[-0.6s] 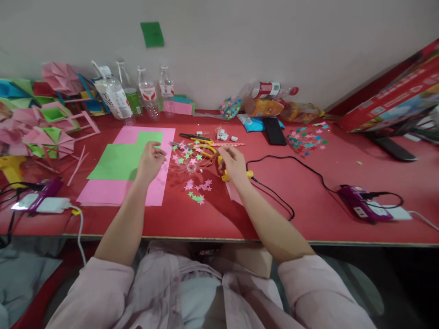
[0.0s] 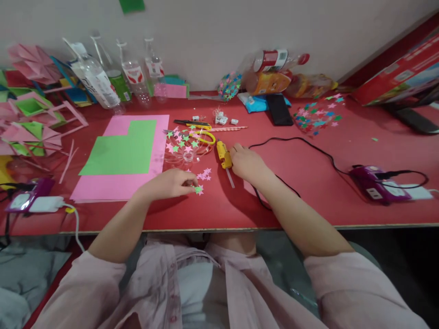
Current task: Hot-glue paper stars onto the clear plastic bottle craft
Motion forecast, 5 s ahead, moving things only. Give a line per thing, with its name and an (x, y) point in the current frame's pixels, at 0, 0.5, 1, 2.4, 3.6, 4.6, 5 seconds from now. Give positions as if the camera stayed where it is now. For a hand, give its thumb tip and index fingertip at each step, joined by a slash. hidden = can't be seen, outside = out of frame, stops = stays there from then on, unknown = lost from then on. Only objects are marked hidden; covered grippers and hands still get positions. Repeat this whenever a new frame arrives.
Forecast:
yellow hot glue gun: (224, 154) (223, 138) (249, 155) (240, 170) (232, 175) (237, 168) (228, 151)
green paper star: (199, 190) (203, 189) (213, 182) (192, 160) (193, 159) (194, 161) (206, 170)
left hand: (194, 189)/(195, 190) (202, 186)/(200, 190) (209, 182)/(207, 187) (190, 163)/(191, 168) (189, 163)/(190, 169) (189, 164)/(193, 166) (203, 172)/(200, 179)
right hand: (234, 162)/(228, 157) (224, 153)/(225, 144) (226, 164)/(233, 157) (227, 178)/(224, 178) (219, 183)/(228, 184) (221, 171)/(228, 170) (232, 160)/(231, 155)

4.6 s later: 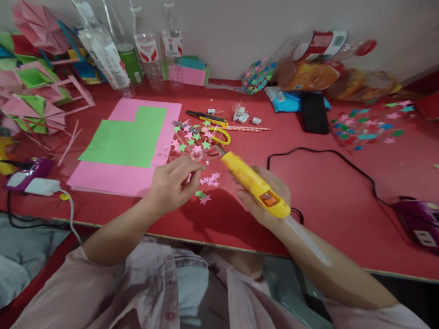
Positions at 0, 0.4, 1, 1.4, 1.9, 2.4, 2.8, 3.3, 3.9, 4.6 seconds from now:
yellow hot glue gun: (255, 185) (243, 156) (228, 148) stops
green paper star: (202, 166) (215, 179) (208, 177) (204, 175) (207, 165) (195, 170) (194, 169) (193, 172) (195, 168) (193, 167)
left hand: (195, 169)/(200, 173) (210, 181)/(205, 188) (205, 180)/(201, 184) (202, 175)/(200, 181) (192, 166)/(194, 155) (187, 165)/(192, 159) (186, 166)/(193, 162) (186, 170)/(193, 164) (191, 169)/(193, 165) (189, 166)/(194, 165)
right hand: (233, 184)/(241, 183) (246, 167)/(246, 160) (219, 184)/(212, 184) (212, 179)/(207, 179) (209, 164)/(210, 167) (201, 166)/(202, 171) (201, 168)/(199, 172) (198, 170)/(198, 174) (200, 168)/(199, 171) (198, 165)/(198, 168)

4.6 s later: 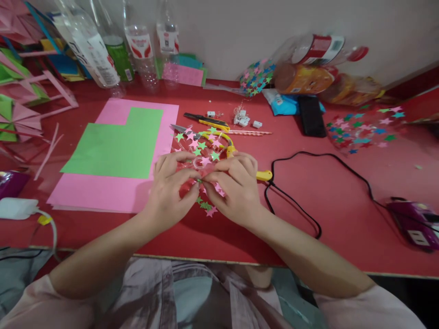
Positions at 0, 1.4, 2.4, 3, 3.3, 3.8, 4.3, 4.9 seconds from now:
left hand: (194, 179)/(200, 178) (198, 174)/(196, 176) (197, 170)/(194, 175) (198, 172)/(198, 174) (197, 171)/(197, 174) (196, 173)/(199, 176) (193, 170)/(196, 168) (192, 169)/(194, 168)
right hand: (206, 179)/(206, 182) (208, 178)/(205, 178) (209, 178)/(207, 179) (209, 177)/(207, 178) (209, 179)/(206, 178) (205, 176)/(205, 179) (206, 182)/(203, 178) (200, 186)/(196, 184)

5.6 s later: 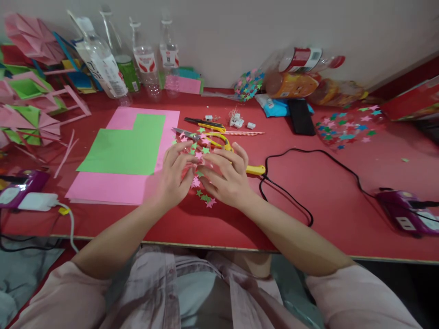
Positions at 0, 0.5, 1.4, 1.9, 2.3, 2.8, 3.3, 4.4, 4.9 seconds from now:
clear plastic bottle craft with stars: (195, 149) (197, 151) (202, 155) stops
green paper star: hidden (202, 173) (192, 174) (192, 174) (192, 174) hidden hidden hidden hidden
left hand: (192, 166)/(198, 163) (190, 167)/(199, 164) (182, 160)/(189, 146) (198, 159)/(195, 167) (192, 174)/(190, 180) (198, 180)/(196, 189) (210, 190)/(204, 199) (210, 191)/(204, 198) (214, 193)/(210, 197)
right hand: (201, 175)/(198, 172) (215, 173)/(208, 164) (232, 149)/(225, 144) (219, 183)/(219, 183) (218, 180)/(220, 183) (208, 204)/(207, 200) (210, 182)/(214, 186) (214, 185)/(218, 189) (226, 171)/(224, 174)

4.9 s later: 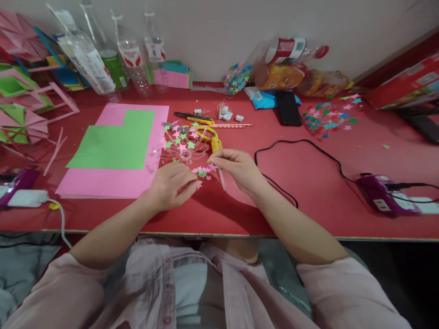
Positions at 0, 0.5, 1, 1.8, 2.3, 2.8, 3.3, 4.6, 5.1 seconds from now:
yellow hot glue gun: (217, 146) (217, 146) (217, 146) (218, 152) (218, 133) (249, 123) (227, 163) stops
pink paper star: (212, 167) (200, 171) (200, 172) hidden hidden (188, 138) (179, 143) stops
left hand: (198, 181)/(195, 185) (204, 178)/(199, 181) (198, 176)/(197, 181) (198, 182)/(198, 188) (192, 178)/(193, 186) (184, 142)/(184, 150) (175, 146)/(177, 154) stops
right hand: (210, 159)/(209, 163) (202, 168)/(200, 174) (203, 169)/(204, 174) (230, 162)/(224, 153) (212, 142)/(214, 132) (234, 137)/(230, 134) (218, 174)/(214, 174) (214, 173)/(216, 172) (216, 173)/(213, 170)

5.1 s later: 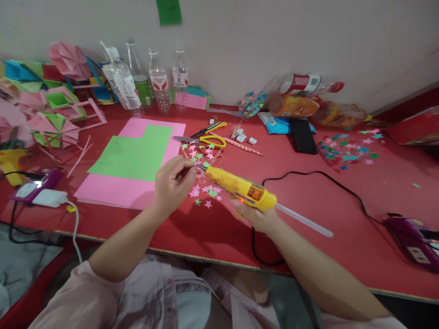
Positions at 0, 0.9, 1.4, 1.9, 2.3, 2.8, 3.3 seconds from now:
yellow hot glue gun: (240, 188) (233, 170) (225, 165) stops
pink paper star: (196, 164) (196, 163) (202, 180) (202, 179) (212, 177) (208, 186) (207, 186)
left hand: (193, 167)/(194, 175) (191, 166)/(192, 171) (198, 181)/(193, 186) (198, 182)/(195, 186) (200, 181)/(201, 177) (200, 184)/(204, 180) (199, 184)/(203, 184)
right hand: (229, 198)/(225, 194) (241, 178)/(237, 173) (213, 186)/(210, 187) (208, 184)/(201, 184) (216, 179)/(213, 182) (212, 187)/(211, 190) (212, 186)/(212, 189)

